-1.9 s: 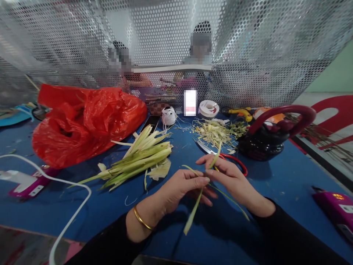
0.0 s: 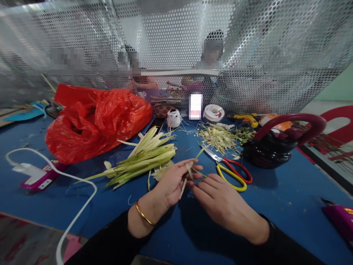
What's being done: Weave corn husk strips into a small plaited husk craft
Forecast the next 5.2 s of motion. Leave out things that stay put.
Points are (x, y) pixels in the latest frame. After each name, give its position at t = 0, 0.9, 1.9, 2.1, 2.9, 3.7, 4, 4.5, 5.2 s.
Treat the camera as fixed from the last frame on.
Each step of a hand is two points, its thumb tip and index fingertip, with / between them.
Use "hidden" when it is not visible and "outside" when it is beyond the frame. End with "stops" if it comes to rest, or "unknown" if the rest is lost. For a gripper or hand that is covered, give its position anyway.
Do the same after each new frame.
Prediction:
plaited corn husk strips: (191, 170) (200, 176) (204, 180) (205, 184) (202, 175) (199, 173) (200, 176) (202, 174) (205, 177)
left hand: (193, 163)/(197, 161) (203, 169)/(206, 170) (211, 179)/(210, 184) (214, 184)/(213, 188) (206, 177)/(207, 180) (204, 175)/(205, 176) (205, 176)/(206, 177) (205, 175)/(207, 174) (208, 176)/(213, 179)
right hand: (198, 194)/(193, 196) (208, 168)/(209, 175) (211, 172)/(209, 177) (206, 174)/(210, 180) (208, 170)/(208, 172) (211, 172)/(215, 179) (208, 174)/(212, 180) (210, 172)/(212, 177) (210, 171)/(205, 172)

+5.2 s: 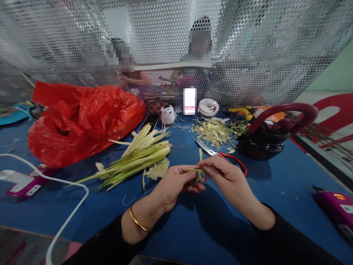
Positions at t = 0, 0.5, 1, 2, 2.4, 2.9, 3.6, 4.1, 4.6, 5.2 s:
plaited corn husk strips: (199, 173) (193, 176) (204, 180) (198, 173) (196, 169) (194, 169) (195, 168) (192, 166) (192, 166) (200, 173)
left hand: (202, 172)/(207, 174) (203, 182)/(206, 174) (207, 189)/(209, 199) (201, 167)/(207, 173) (197, 163)/(202, 167) (194, 161)/(200, 166) (204, 170)/(200, 165) (203, 167)/(197, 167) (197, 165)/(193, 163) (204, 170)/(203, 176)
right hand: (204, 167)/(199, 168) (197, 176)/(194, 179) (202, 172)/(203, 178) (207, 162)/(203, 164) (202, 165)/(203, 173) (201, 167)/(203, 178) (199, 174)/(202, 167) (206, 173)/(205, 162) (205, 176)/(202, 159) (204, 167)/(203, 172)

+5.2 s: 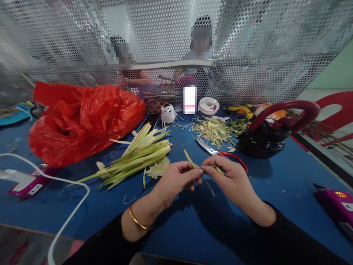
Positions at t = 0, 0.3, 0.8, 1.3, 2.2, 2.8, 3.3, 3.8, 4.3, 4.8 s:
plaited corn husk strips: (200, 172) (202, 177) (197, 162) (195, 165) (207, 186) (209, 198) (199, 175) (200, 178) (191, 159) (193, 163)
left hand: (204, 169)/(203, 174) (210, 180)/(206, 182) (199, 165)/(199, 158) (199, 166)/(196, 158) (216, 185)/(211, 196) (221, 201)/(218, 207) (202, 168)/(208, 178) (208, 175)/(207, 183) (197, 162)/(199, 156) (199, 167)/(200, 160)
right hand: (204, 166)/(203, 171) (203, 166)/(203, 172) (195, 174)/(195, 178) (197, 179)/(200, 189) (198, 171)/(205, 177) (196, 175)/(204, 181) (204, 158)/(200, 169) (202, 165)/(208, 175) (197, 176)/(194, 176) (195, 177)/(199, 190)

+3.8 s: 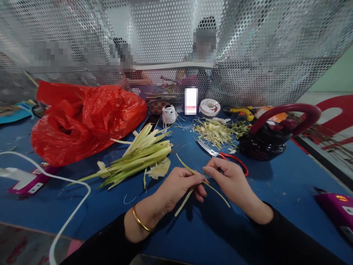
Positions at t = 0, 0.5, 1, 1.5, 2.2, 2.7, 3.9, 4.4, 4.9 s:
plaited corn husk strips: (201, 179) (193, 160) (195, 164) (194, 164) (197, 168) (195, 167) (198, 169) (199, 170) (191, 159)
left hand: (209, 176)/(208, 184) (198, 163)/(200, 157) (201, 168)/(201, 161) (199, 166)/(199, 160) (201, 166)/(200, 169) (200, 165)/(198, 168) (203, 167)/(206, 170) (203, 170)/(204, 173) (191, 158)/(195, 156)
right hand: (203, 166)/(209, 177) (198, 177)/(195, 177) (196, 178)/(200, 191) (195, 180)/(199, 193) (202, 168)/(205, 175) (203, 166)/(207, 175) (202, 172)/(200, 178) (201, 172)/(200, 178) (227, 165)/(222, 157)

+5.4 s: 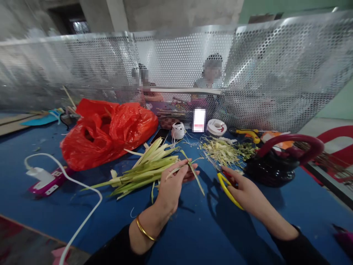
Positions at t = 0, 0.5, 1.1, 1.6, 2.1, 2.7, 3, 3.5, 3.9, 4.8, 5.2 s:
plaited corn husk strips: (190, 163) (182, 159) (184, 164) (186, 162) (192, 173) (206, 188) (205, 190) (206, 188) (210, 190) (213, 202) (217, 201)
scissors with red and yellow handles: (223, 176) (213, 182) (211, 183) (217, 178) (219, 184) (226, 181) stops
left hand: (191, 163)/(191, 160) (183, 160)/(183, 157) (187, 164)/(190, 165) (187, 163)/(188, 162) (197, 168)/(197, 171) (213, 186)/(207, 186) (210, 185)/(206, 185) (211, 182)/(207, 183) (212, 183)/(212, 191) (227, 212)/(222, 216) (227, 202)/(223, 211)
right hand: (228, 184)/(221, 166) (214, 198)/(211, 171) (214, 193)/(208, 172) (217, 185)/(214, 169) (225, 185)/(225, 184) (212, 191)/(215, 204) (211, 193)/(215, 206) (211, 192)/(214, 204) (213, 182)/(211, 187) (207, 192)/(207, 199) (215, 186)/(211, 190)

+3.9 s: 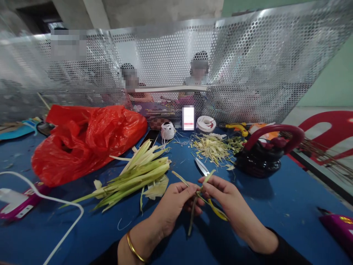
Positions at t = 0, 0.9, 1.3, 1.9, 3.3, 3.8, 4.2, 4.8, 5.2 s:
plaited corn husk strips: (199, 191) (203, 204) (206, 203) (196, 186) (193, 186) (195, 188) (196, 190) (197, 192) (200, 200)
left hand: (201, 184)/(202, 192) (217, 213)/(213, 218) (216, 203)/(213, 212) (202, 187)/(200, 179) (197, 184)/(196, 182) (198, 183)/(197, 185) (201, 187)/(197, 187) (201, 186)/(202, 191) (211, 200)/(206, 206)
right hand: (201, 183)/(200, 188) (196, 194)/(197, 201) (204, 186)/(201, 191) (196, 197)/(197, 208) (194, 200)/(196, 210) (200, 184)/(200, 188) (195, 194)/(199, 205) (202, 183)/(201, 188) (202, 184)/(208, 195)

